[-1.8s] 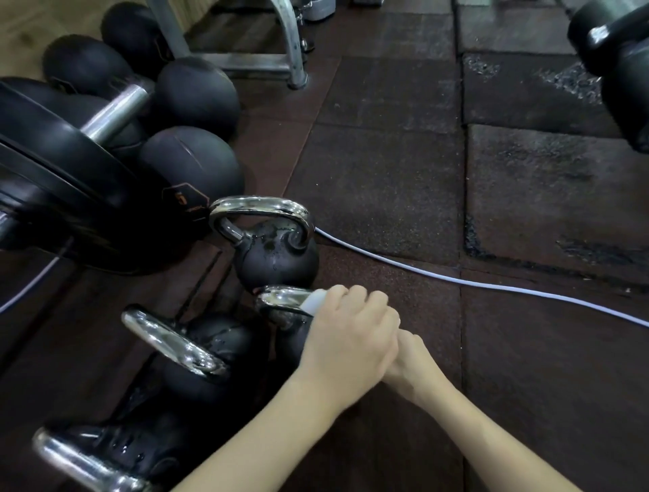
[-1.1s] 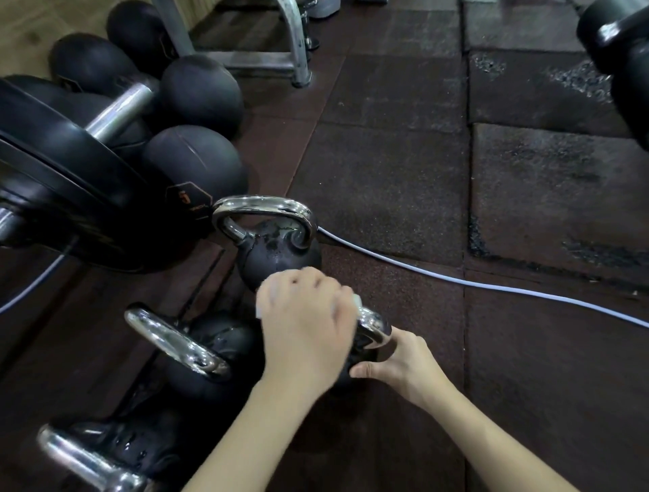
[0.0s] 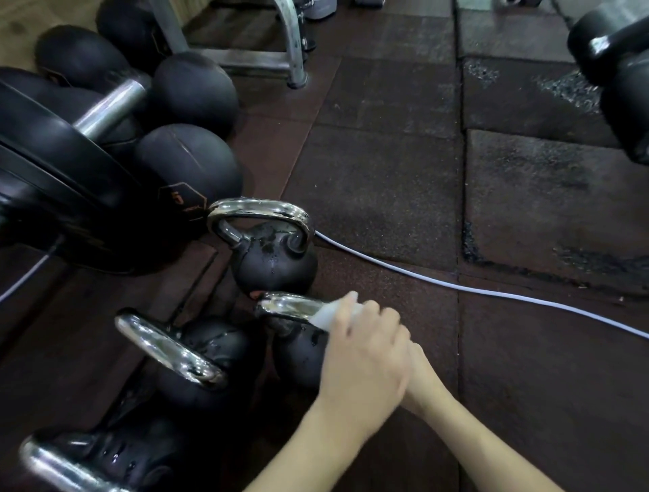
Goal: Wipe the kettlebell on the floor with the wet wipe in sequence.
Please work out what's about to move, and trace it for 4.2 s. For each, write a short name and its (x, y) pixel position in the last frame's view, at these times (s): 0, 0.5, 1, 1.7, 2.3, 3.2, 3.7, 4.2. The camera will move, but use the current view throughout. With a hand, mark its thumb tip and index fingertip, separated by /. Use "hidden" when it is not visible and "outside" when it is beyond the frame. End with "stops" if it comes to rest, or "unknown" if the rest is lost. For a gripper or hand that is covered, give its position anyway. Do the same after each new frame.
white wet wipe: (329, 315) (310, 293) (313, 300) (242, 221) (249, 210) (225, 199) (287, 206) (234, 195)
left hand: (392, 341)/(387, 344) (292, 287)/(298, 309) (301, 292)/(312, 299) (223, 215)/(246, 230) (232, 183)/(255, 192) (220, 197)/(220, 216) (308, 231)/(313, 232) (224, 191)/(237, 207)
right hand: (370, 363)/(364, 352) (345, 388)/(356, 320) (348, 383)/(362, 308) (346, 311)/(354, 282) (289, 280)/(292, 251) (291, 274)/(297, 254) (314, 225)/(310, 217) (289, 274)/(292, 248)

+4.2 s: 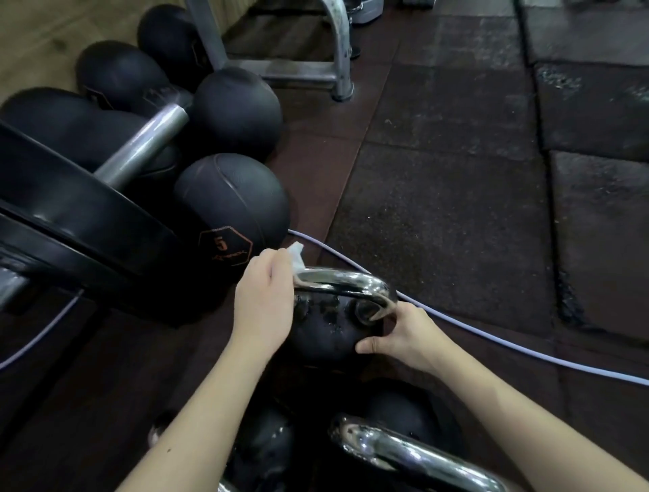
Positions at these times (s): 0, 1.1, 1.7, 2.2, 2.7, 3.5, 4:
white wet wipe: (295, 257) (293, 258) (348, 278) (319, 268) (334, 265) (307, 273) (260, 277)
left hand: (283, 252)/(298, 271) (279, 262)/(293, 277) (334, 268)/(335, 269) (387, 294)/(383, 295) (318, 253)/(321, 275) (387, 290)/(376, 295) (345, 269)/(339, 281)
right hand: (355, 350)/(358, 316) (353, 349)/(354, 313) (359, 351)/(357, 315) (357, 334)/(364, 317) (360, 350)/(362, 321) (357, 335)/(363, 318) (355, 348)/(361, 320)

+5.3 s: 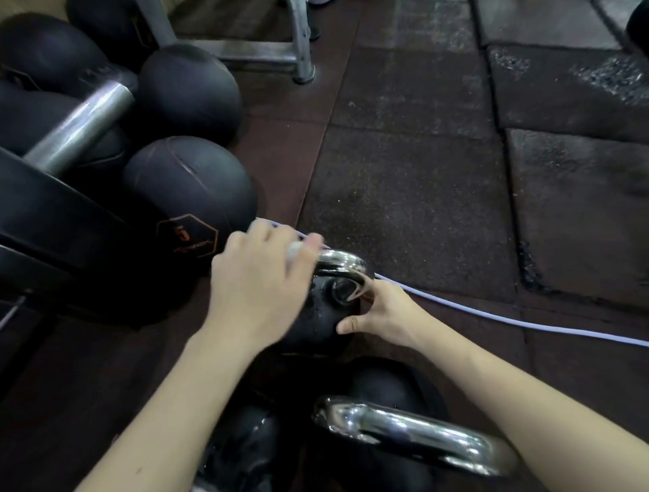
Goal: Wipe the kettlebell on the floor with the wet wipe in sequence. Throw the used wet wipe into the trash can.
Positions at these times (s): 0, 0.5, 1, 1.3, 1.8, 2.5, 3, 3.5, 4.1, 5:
white wet wipe: (294, 251) (312, 253) (236, 289) hidden hidden hidden hidden hidden hidden hidden
left hand: (311, 241)/(299, 255) (314, 255)/(316, 251) (210, 266)/(258, 265) unknown
right hand: (338, 334)/(340, 297) (347, 331)/(349, 277) (499, 313)/(484, 226) (599, 217)/(507, 56) unknown

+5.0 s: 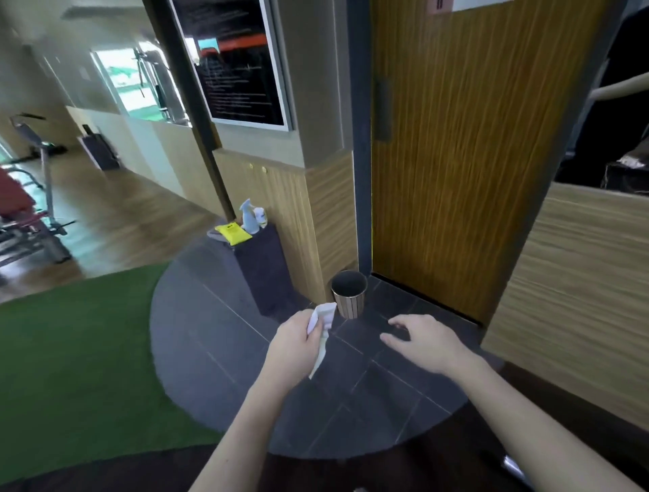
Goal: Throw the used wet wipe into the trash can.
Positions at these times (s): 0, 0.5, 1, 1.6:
white wet wipe: (321, 330) (306, 228) (320, 200) (335, 205)
left hand: (317, 322)/(320, 336) (302, 227)/(297, 235) (319, 199)/(312, 202) (335, 201)/(335, 204)
right hand: (379, 334)/(386, 320) (337, 245)/(347, 246) (337, 207)/(348, 211) (347, 197)/(357, 202)

